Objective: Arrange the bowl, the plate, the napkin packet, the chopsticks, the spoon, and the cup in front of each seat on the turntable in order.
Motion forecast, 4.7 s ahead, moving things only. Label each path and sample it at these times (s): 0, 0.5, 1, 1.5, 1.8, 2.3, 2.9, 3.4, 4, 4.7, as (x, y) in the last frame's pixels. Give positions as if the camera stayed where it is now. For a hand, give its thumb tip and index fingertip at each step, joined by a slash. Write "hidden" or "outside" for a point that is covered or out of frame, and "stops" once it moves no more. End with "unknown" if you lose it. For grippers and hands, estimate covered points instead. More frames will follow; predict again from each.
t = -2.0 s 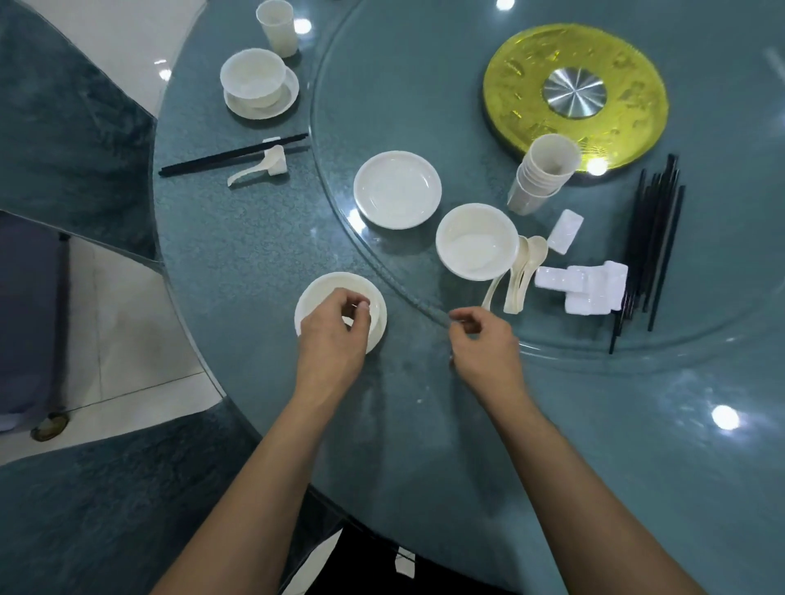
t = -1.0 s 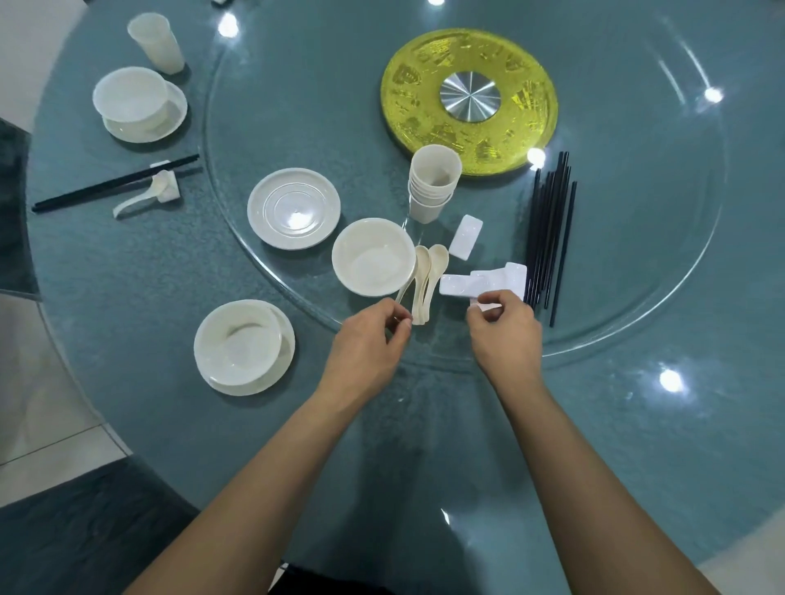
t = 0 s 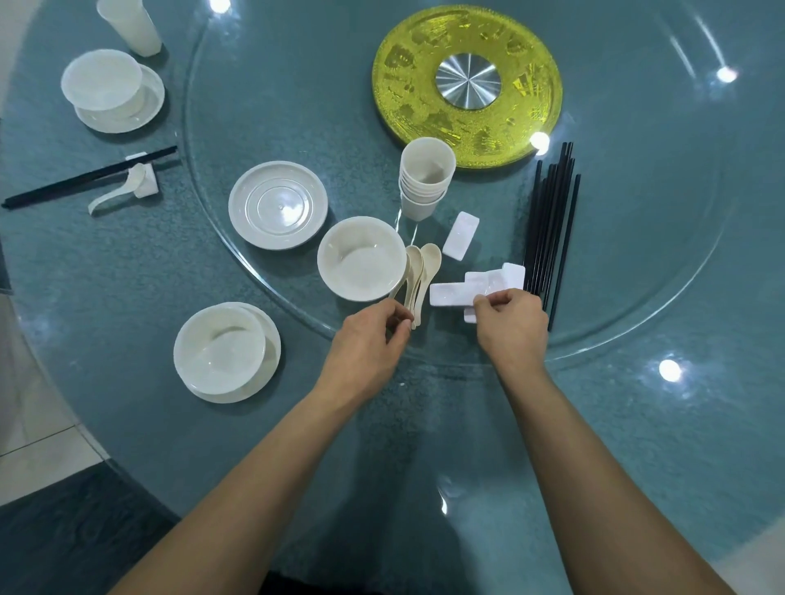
white rectangular chopstick rest: (455, 294) (441, 314) (423, 331) (409, 350) (402, 351) (375, 376) (352, 396) (340, 400) (339, 405) hidden
left hand: (407, 319)/(410, 319) (413, 322)/(416, 307) (399, 333)/(398, 323) (390, 354)/(391, 351) (382, 359)/(381, 356) (361, 388)/(352, 346) (322, 397)/(330, 380) (309, 407)/(320, 391) (311, 416)/(318, 393) (370, 390)/(376, 363)
right hand: (486, 294)/(487, 301) (467, 311)/(471, 320) (444, 327)/(450, 332) (428, 338)/(435, 341) (401, 366)/(417, 369) (391, 396)/(391, 393) (377, 406)/(372, 400) (372, 407)/(366, 403) (366, 414)/(362, 406) (433, 387)/(427, 385)

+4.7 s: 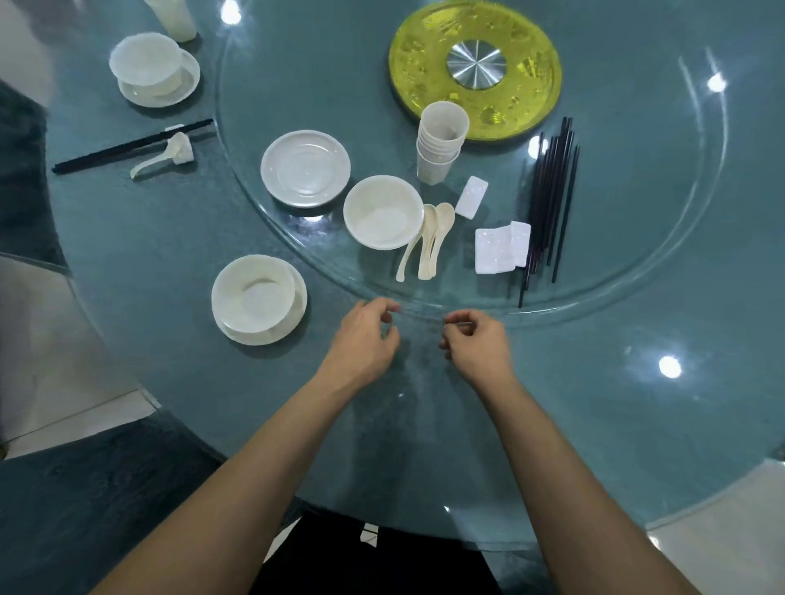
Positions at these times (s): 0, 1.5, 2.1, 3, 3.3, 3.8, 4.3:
pair of black chopsticks: hidden (570, 205) (578, 216) (511, 275) (522, 277) (496, 314) (455, 364)
left hand: (393, 326)/(397, 305) (487, 278)/(494, 272) (484, 283)/(491, 277) (509, 308)/(508, 312) (505, 320)/(513, 321) (459, 339)/(466, 343) (413, 345)/(422, 347)
right hand: (448, 330)/(443, 325) (558, 256)/(557, 265) (556, 280)/(560, 297) (498, 345)/(502, 358) (498, 350)/(499, 357) (496, 341)/(495, 307) (455, 369)/(453, 360)

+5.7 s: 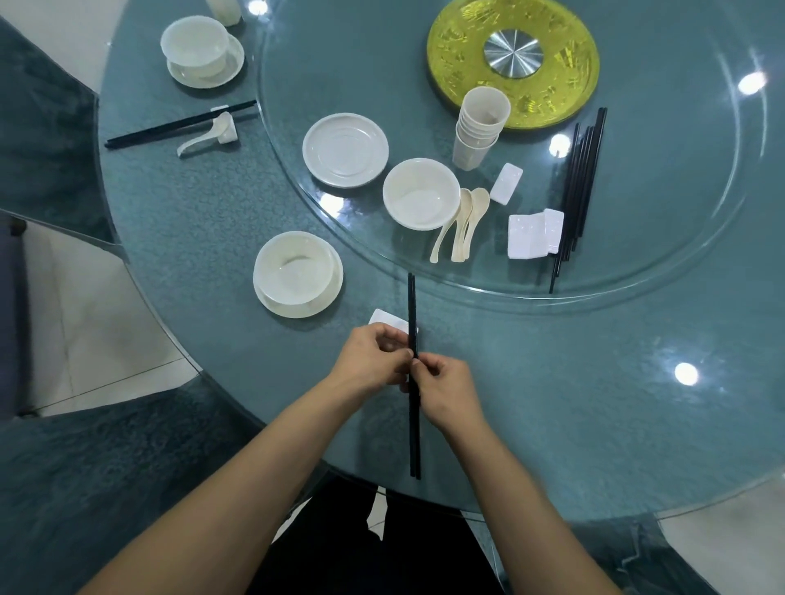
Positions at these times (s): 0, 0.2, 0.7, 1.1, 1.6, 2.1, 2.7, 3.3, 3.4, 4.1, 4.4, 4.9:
pair of black chopsticks: (413, 375) (397, 380) (373, 374) (369, 367) (363, 361) (363, 362) (354, 387) stops
white soup spoon: (446, 227) (446, 227) (446, 227) (446, 227) (446, 227) (446, 227) (446, 227) (449, 224) (448, 224) (441, 261) (433, 268) (423, 300)
left hand: (403, 356)/(405, 348) (390, 361)/(396, 351) (371, 359)/(372, 349) (367, 356)/(369, 341) (362, 353)/(367, 337) (358, 346)/(368, 332) (401, 301)/(415, 292) (416, 278)/(424, 259) (419, 278)/(428, 261) (419, 288)/(430, 287) (420, 299)/(427, 298) (410, 332)/(418, 327)
right hand: (411, 363)/(395, 371) (398, 367)/(399, 365) (370, 359)/(377, 360) (367, 353)/(372, 358) (367, 353)/(371, 356) (383, 349)/(382, 348) (442, 284)/(441, 289) (438, 246)/(440, 257) (438, 246)/(439, 256) (432, 290)/(431, 300) (427, 300)/(425, 310) (421, 309)/(420, 319)

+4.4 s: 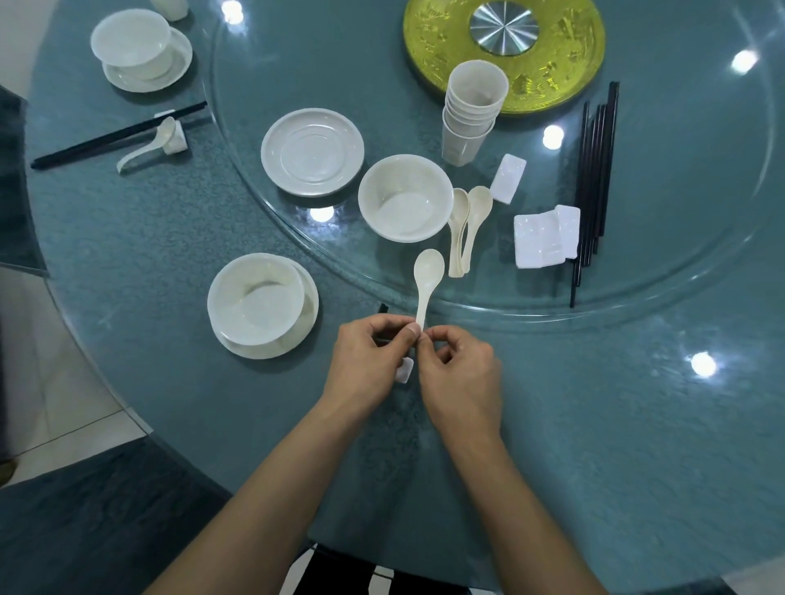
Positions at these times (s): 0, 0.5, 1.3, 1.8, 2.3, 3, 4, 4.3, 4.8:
white soup spoon: (426, 288) (417, 328) (398, 378) (392, 382) stops
white cup: (477, 87) (477, 87) (477, 87) (477, 87) (477, 87) (477, 87) (478, 88) (477, 91) (481, 62)
left hand: (412, 329)/(421, 328) (402, 371)/(412, 364) (371, 410)/(390, 390) (365, 405)/(382, 387) (377, 381)/(396, 375) (439, 241)/(459, 232) (487, 120)/(446, 75) (482, 118)/(460, 77) (486, 104)/(461, 78)
right hand: (421, 330)/(420, 342) (414, 341)/(414, 354) (397, 392)/(389, 404) (383, 395)/(385, 408) (412, 371)/(415, 390) (475, 218)/(475, 234) (462, 101)/(507, 60) (454, 104)/(495, 61) (453, 68)/(497, 37)

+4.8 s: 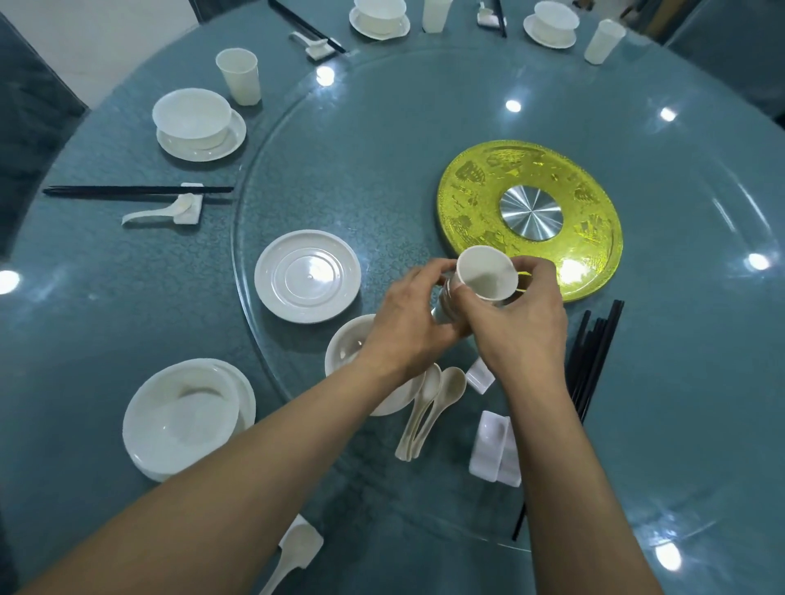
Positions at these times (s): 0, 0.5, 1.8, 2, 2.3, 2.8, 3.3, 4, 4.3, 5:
white cup: (483, 277) (498, 264) (257, 312) (225, 315) (197, 312) (191, 312) stops
left hand: (478, 314)/(466, 272) (488, 314)/(461, 249) (221, 353)/(200, 300) (176, 358)/(161, 305) (147, 365)/(134, 307) (144, 363)/(128, 304) (151, 367)/(122, 301) (202, 417)/(232, 369) (256, 443)/(285, 399) (287, 454)/(307, 420)
right hand: (451, 279)/(505, 260) (466, 271)/(525, 242) (266, 306)/(256, 303) (229, 310)/(225, 305) (185, 309)/(181, 311) (173, 313)/(181, 304) (172, 317)/(188, 303) (243, 396)/(256, 361) (281, 427)/(300, 389) (308, 461)/(324, 429)

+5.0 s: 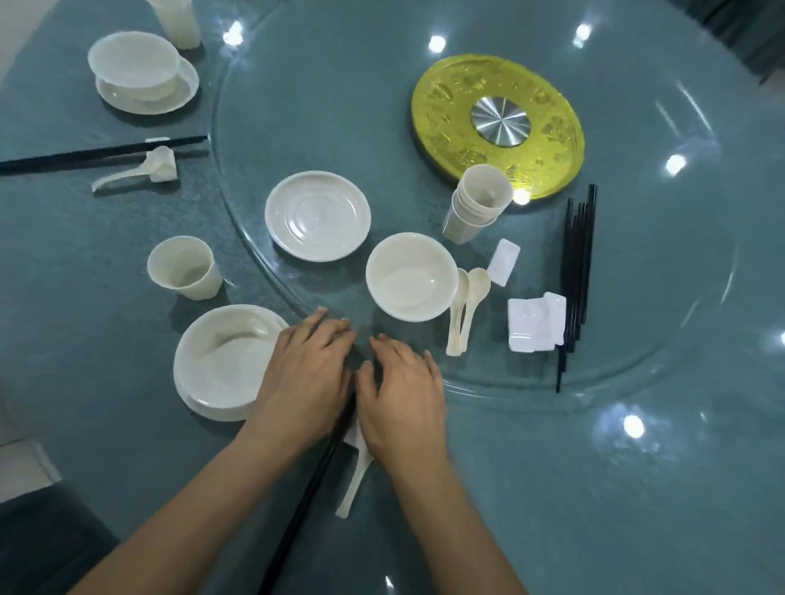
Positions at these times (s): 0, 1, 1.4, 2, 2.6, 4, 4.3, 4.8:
glass turntable with yellow center: (499, 121) (521, 134) (536, 141) (563, 157) (609, 172) (775, 500) stops
left hand: (345, 368)/(349, 341) (464, 428)/(466, 394) (476, 440)/(485, 395) (503, 458)/(511, 404) (540, 467)/(540, 414) outside unknown
right hand: (369, 365)/(370, 343) (495, 412)/(494, 384) (536, 423)/(540, 386) (563, 443)/(576, 399) (613, 471)/(625, 426) outside unknown

